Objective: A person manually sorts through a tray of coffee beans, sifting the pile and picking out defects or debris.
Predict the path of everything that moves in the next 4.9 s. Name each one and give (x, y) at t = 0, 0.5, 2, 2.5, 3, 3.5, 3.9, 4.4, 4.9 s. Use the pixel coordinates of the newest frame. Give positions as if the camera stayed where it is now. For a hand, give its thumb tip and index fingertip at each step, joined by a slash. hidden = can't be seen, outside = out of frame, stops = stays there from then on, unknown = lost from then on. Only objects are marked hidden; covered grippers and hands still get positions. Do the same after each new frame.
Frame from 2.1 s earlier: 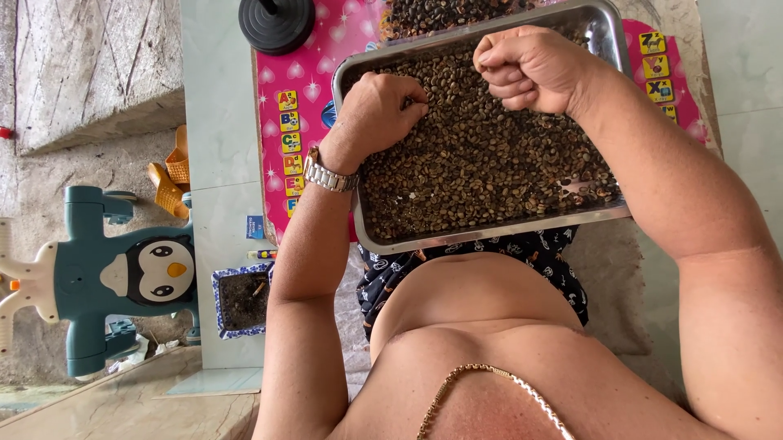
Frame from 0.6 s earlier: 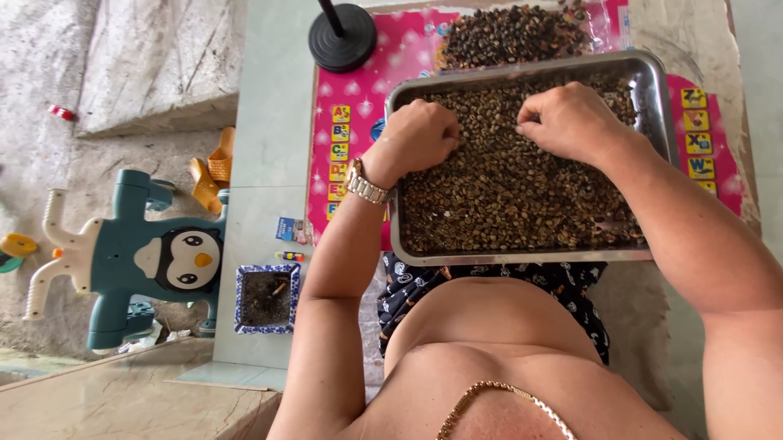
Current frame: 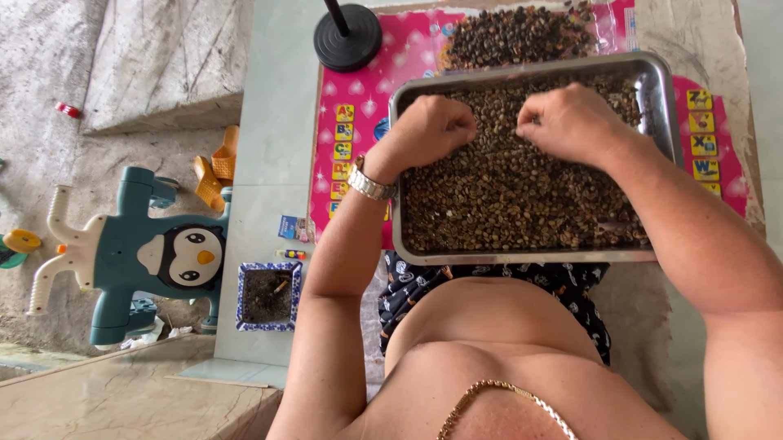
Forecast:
left hand: (470, 135)/(472, 132) (463, 125)/(470, 110) (464, 136)/(469, 125) (465, 133)/(466, 132) (464, 125)/(467, 127) (441, 119)/(451, 116) (444, 116)/(453, 114) (454, 123)/(455, 119) (464, 127)/(463, 125)
right hand: (528, 125)/(529, 130) (535, 101)/(524, 98) (509, 106)/(509, 115) (498, 142)/(489, 135) (497, 142)/(493, 140) (502, 129)/(499, 120) (504, 127)/(502, 116) (505, 127)/(500, 121) (499, 150)/(490, 148)

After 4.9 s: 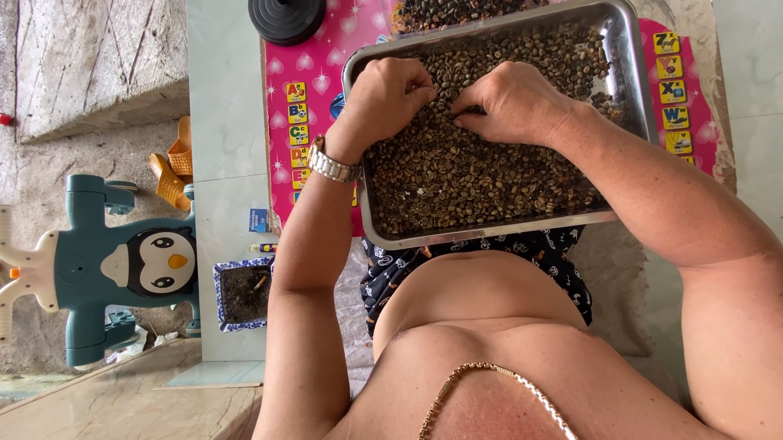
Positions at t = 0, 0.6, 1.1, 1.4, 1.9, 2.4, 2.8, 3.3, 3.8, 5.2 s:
loose green-brown coffee beans: (492, 147) (492, 147) (492, 147) (492, 147) (492, 147) (492, 147) (492, 147) (492, 147) (492, 147) (497, 128)
left hand: (428, 94)/(426, 92) (423, 88)/(430, 84) (421, 114)/(432, 114) (423, 113)/(431, 104) (423, 126)/(438, 120) (429, 117)/(437, 112) (426, 101)/(431, 97) (428, 84)/(432, 92) outside/(413, 1) (418, 141)/(430, 147)
right hand: (468, 115)/(457, 114) (495, 56)/(492, 63) (474, 89)/(475, 89) (468, 101)/(462, 104) (469, 100)/(456, 98) (465, 123)/(453, 124) (458, 118)/(451, 122) (491, 61)/(488, 67) outside/(503, 7) (525, 140)/(521, 128)

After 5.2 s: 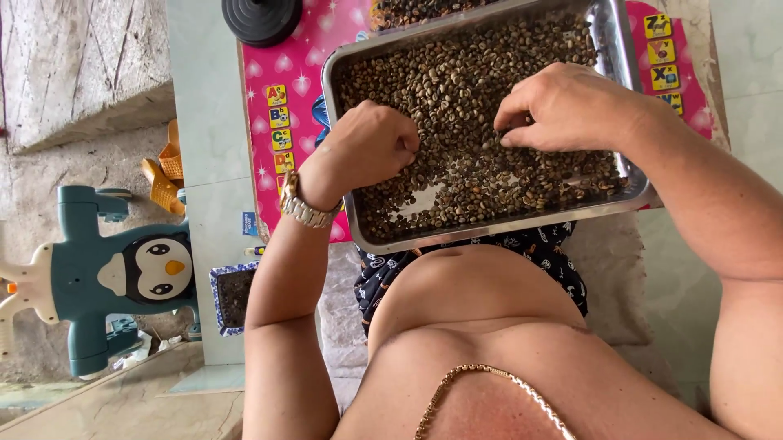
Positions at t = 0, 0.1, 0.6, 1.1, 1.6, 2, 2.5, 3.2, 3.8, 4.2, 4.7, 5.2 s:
left hand: (398, 142)/(412, 148) (392, 137)/(407, 138) (393, 109)/(397, 105) (391, 102)/(393, 99) (391, 106)/(397, 102) (374, 107)/(385, 100) (360, 102)/(374, 91) (395, 111)/(409, 100) (395, 97)/(402, 89) (399, 114)/(413, 106) (444, 74)/(453, 79) (437, 76)/(438, 84)
right hand: (509, 136)/(504, 123) (513, 137)/(505, 121) (460, 81)/(450, 77) (437, 80)/(436, 80) (437, 89)/(433, 89) (444, 98)/(434, 82) (461, 101)/(450, 92) (440, 86)/(440, 92) (461, 36)/(449, 27) (466, 50)/(461, 48) (517, 55)/(510, 57) (512, 73)/(508, 71)

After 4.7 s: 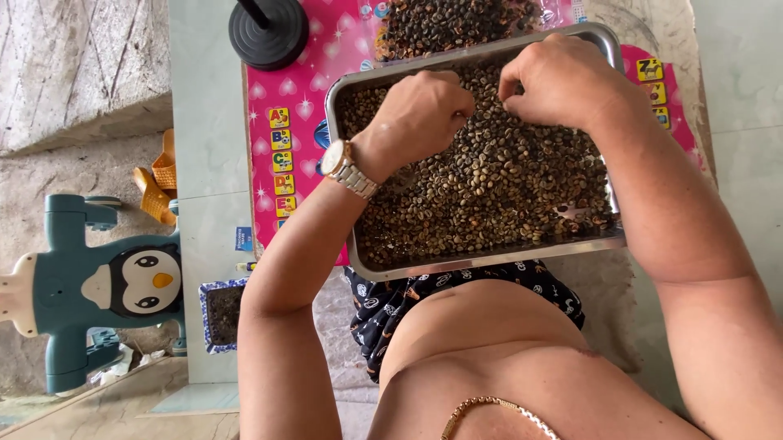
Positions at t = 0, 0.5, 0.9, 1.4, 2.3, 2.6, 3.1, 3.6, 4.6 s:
left hand: (455, 113)/(463, 117) (447, 113)/(448, 120) (431, 123)/(439, 116) (433, 125)/(441, 116) (445, 122)/(425, 124) (424, 132)/(432, 129) (429, 103)/(443, 99) (425, 108)/(429, 107) (421, 116)/(432, 108)
right hand: (525, 99)/(517, 99) (519, 115)/(515, 112) (507, 109)/(501, 104) (484, 103)/(487, 104) (464, 98)/(461, 110) (472, 82)/(454, 84) (472, 80)/(466, 73) (459, 103)/(448, 106) (453, 90)/(453, 95)

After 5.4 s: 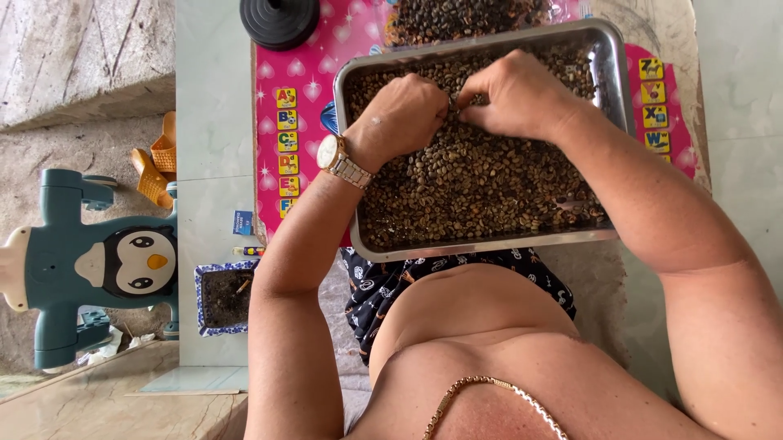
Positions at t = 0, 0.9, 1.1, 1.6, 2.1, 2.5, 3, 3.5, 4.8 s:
left hand: (433, 109)/(433, 119) (434, 63)/(439, 63) outside (410, 53)/(414, 40) (418, 176)/(421, 140) (409, 116)/(422, 105) (390, 135)/(401, 133) (405, 84)/(403, 65) (412, 91)/(416, 85)
right hand: (470, 109)/(462, 110) (510, 24)/(508, 23) outside outside (504, 132)/(486, 114) (478, 97)/(455, 84) (458, 138)/(448, 132) (451, 111)/(451, 113) (468, 121)/(463, 122)

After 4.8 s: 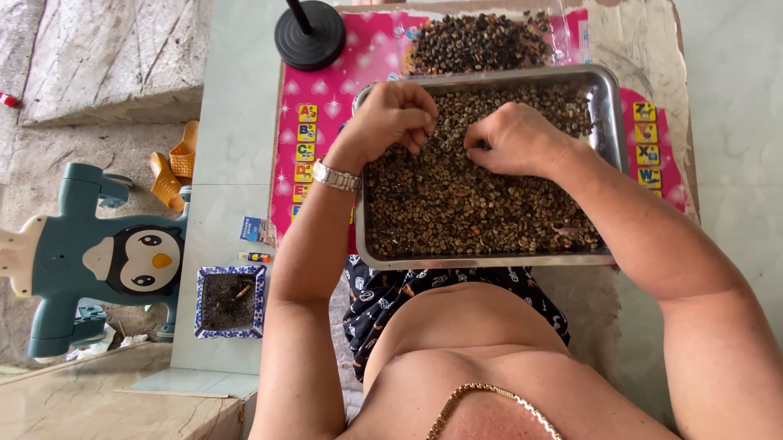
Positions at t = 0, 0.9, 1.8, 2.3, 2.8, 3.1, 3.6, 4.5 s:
left hand: (428, 120)/(432, 114) (439, 139)/(437, 140) (437, 92)/(434, 104) (428, 110)/(443, 103) (411, 116)/(436, 111) (412, 124)/(434, 117) (440, 124)/(439, 129) (430, 160)/(440, 157)
right hand: (477, 151)/(472, 152) (474, 144)/(478, 143) (489, 100)/(497, 113) (502, 91)/(484, 106) (503, 116)/(492, 115) (492, 133)/(489, 134) (534, 70)/(539, 88) (497, 154)/(491, 157)

